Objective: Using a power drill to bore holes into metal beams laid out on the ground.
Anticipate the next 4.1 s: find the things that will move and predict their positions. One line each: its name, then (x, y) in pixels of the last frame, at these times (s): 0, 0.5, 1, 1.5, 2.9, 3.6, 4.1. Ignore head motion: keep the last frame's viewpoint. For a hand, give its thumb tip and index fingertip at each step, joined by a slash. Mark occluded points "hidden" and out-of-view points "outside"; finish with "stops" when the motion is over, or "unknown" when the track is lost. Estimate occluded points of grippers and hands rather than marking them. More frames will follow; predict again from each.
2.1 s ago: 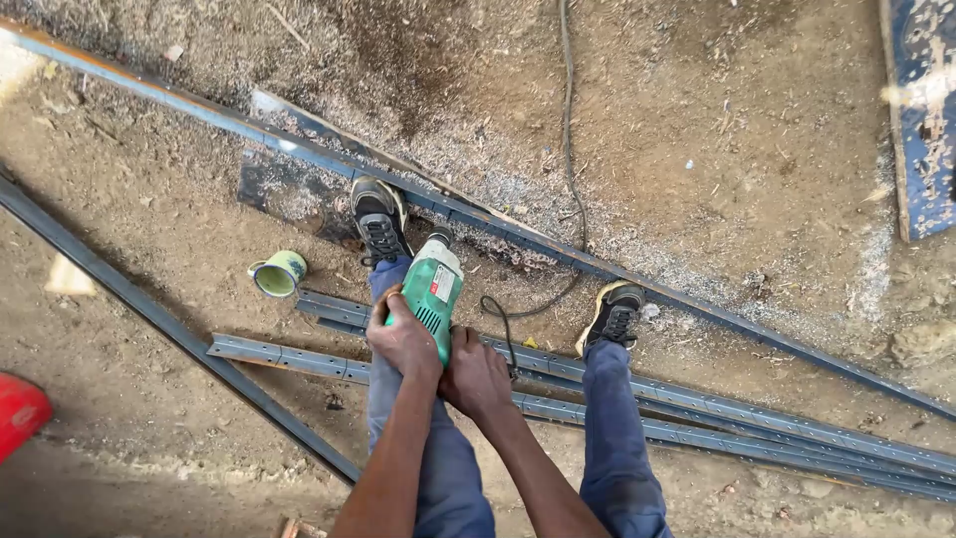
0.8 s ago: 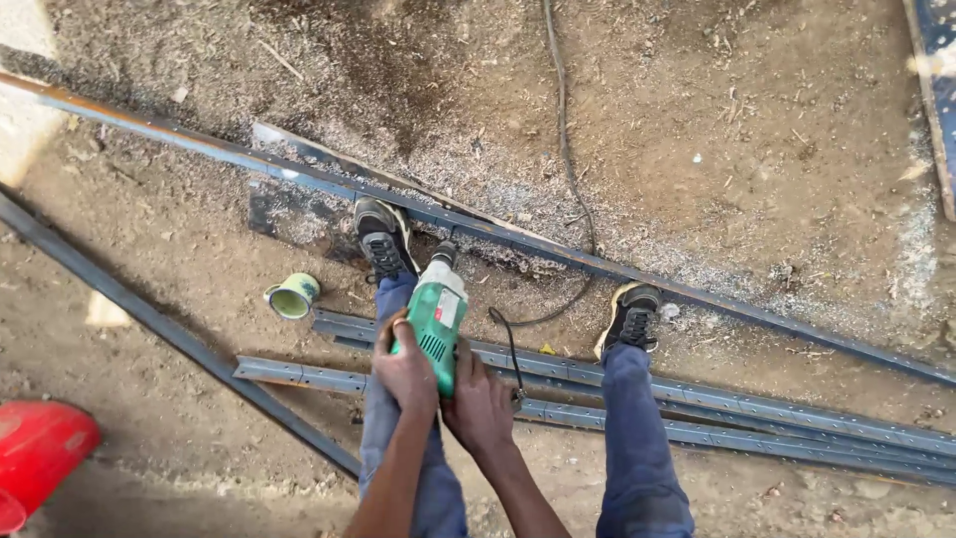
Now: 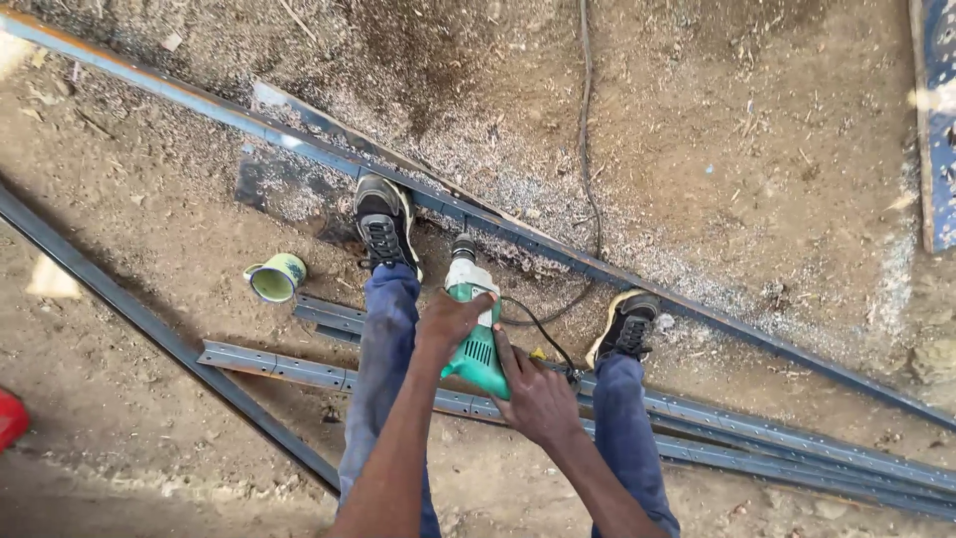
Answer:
green and white power drill: (472, 321) (478, 320) (487, 307) (527, 260) (452, 302) (459, 296) (459, 286)
left hand: (499, 301)/(459, 304) (497, 289)/(457, 298) (493, 296)/(457, 295) (554, 260)/(508, 246) (421, 317)/(436, 306) (424, 318)/(441, 309) (424, 305)/(440, 295)
right hand: (488, 394)/(496, 333) (497, 389)/(501, 319) (528, 374)/(511, 307) (567, 322)/(569, 256) (463, 366)/(476, 308) (480, 379)/(491, 322) (484, 362)/(485, 297)

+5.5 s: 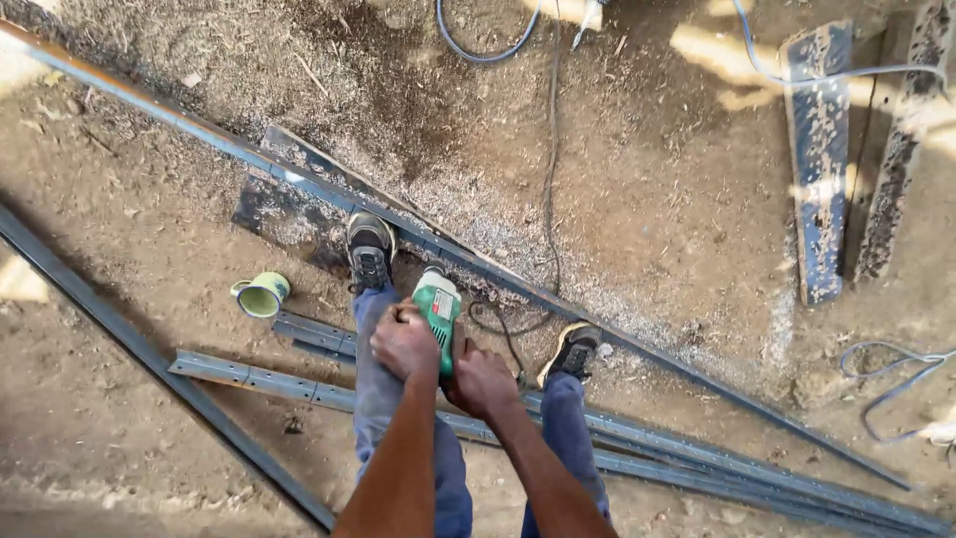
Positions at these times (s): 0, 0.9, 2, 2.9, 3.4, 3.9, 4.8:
left hand: (406, 327)/(418, 322) (414, 329)/(419, 323) (410, 321)/(423, 319) (417, 319)/(425, 317) (425, 300)/(424, 306) (423, 307)/(422, 307) (427, 292)/(430, 295)
right hand: (441, 391)/(451, 352) (450, 389)/(460, 336) (446, 386)/(463, 330) (446, 383)/(464, 331) (438, 384)/(456, 333) (437, 387)/(452, 336) (433, 373)/(454, 323)

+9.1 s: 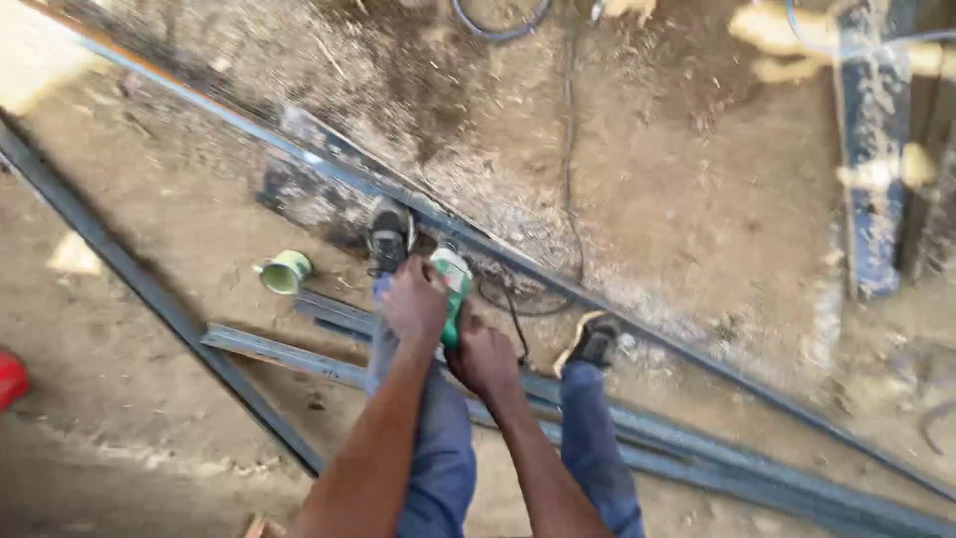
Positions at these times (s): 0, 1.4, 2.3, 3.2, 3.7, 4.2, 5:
green and white power drill: (451, 285) (391, 403) (429, 367) (410, 288) (395, 282) stops
left hand: (430, 272)/(429, 275) (379, 356)/(389, 358) (429, 321)/(428, 332) (415, 249)/(408, 251) (371, 270)/(366, 269) (413, 300)/(406, 286) (401, 303)/(397, 292)
right hand: (446, 347)/(464, 316) (386, 478)/(424, 436) (421, 426)/(463, 376) (397, 333)/(432, 294) (411, 348)/(431, 297) (408, 345)/(422, 296) (393, 348)/(416, 301)

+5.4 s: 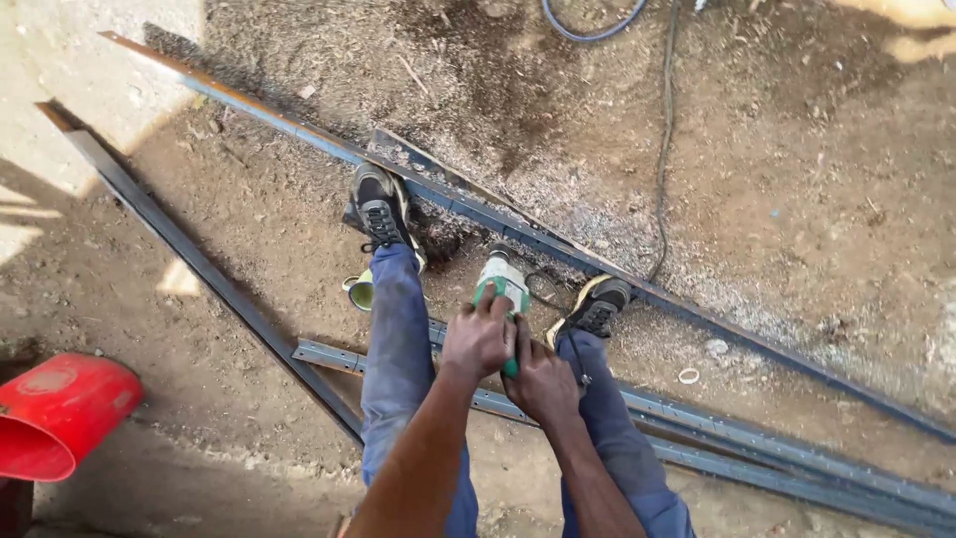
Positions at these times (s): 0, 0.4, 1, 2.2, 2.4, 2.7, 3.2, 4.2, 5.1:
green and white power drill: (503, 294) (512, 292) (510, 287) (514, 281) (512, 289) (513, 278) (506, 289) (521, 291) (524, 292)
left hand: (511, 323)/(509, 312) (515, 314)/(514, 306) (518, 311)/(514, 302) (519, 307)/(517, 295) (505, 312)/(505, 304) (517, 293)/(513, 283) (489, 287)/(493, 289) (493, 304)/(501, 307) (483, 291)/(496, 292)
right hand: (507, 366)/(520, 317) (504, 362)/(521, 313) (500, 359)/(522, 325) (511, 353)/(529, 327) (520, 357)/(525, 321) (528, 339)/(528, 319) (505, 363)/(519, 304) (529, 351)/(531, 317) (539, 352)/(535, 327)

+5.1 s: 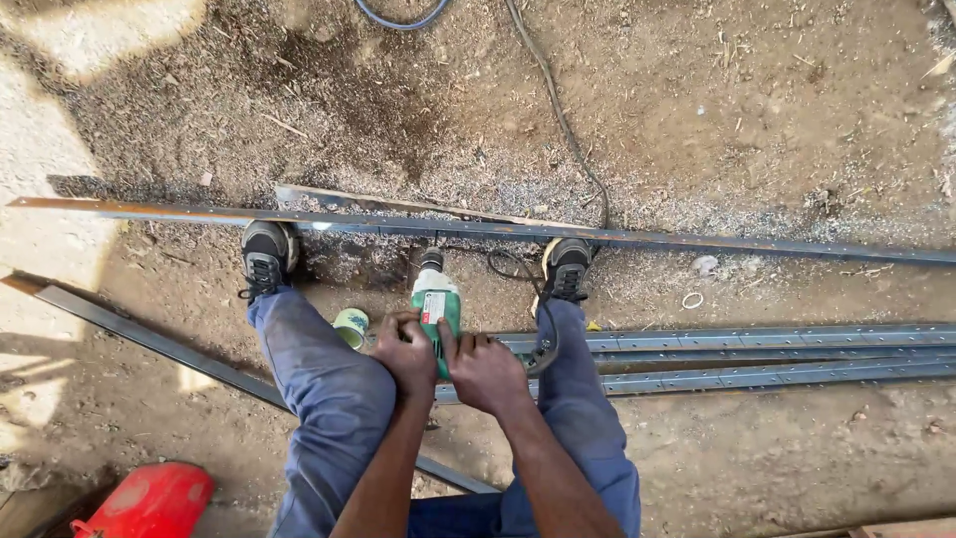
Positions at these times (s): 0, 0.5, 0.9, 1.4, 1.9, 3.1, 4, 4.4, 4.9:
left hand: (401, 318)/(415, 314) (405, 311)/(419, 310) (407, 309)/(421, 306) (407, 302)/(421, 299) (408, 300)/(423, 296) (405, 301)/(420, 297) (404, 305)/(418, 302) (402, 311)/(416, 306) (399, 312)/(411, 311)
right hand: (461, 361)/(453, 338) (455, 359)/(449, 325) (456, 360)/(451, 323) (458, 358)/(456, 329) (463, 358)/(453, 314) (459, 357)/(453, 320) (460, 354)/(452, 314) (462, 356)/(445, 310) (457, 360)/(443, 321)

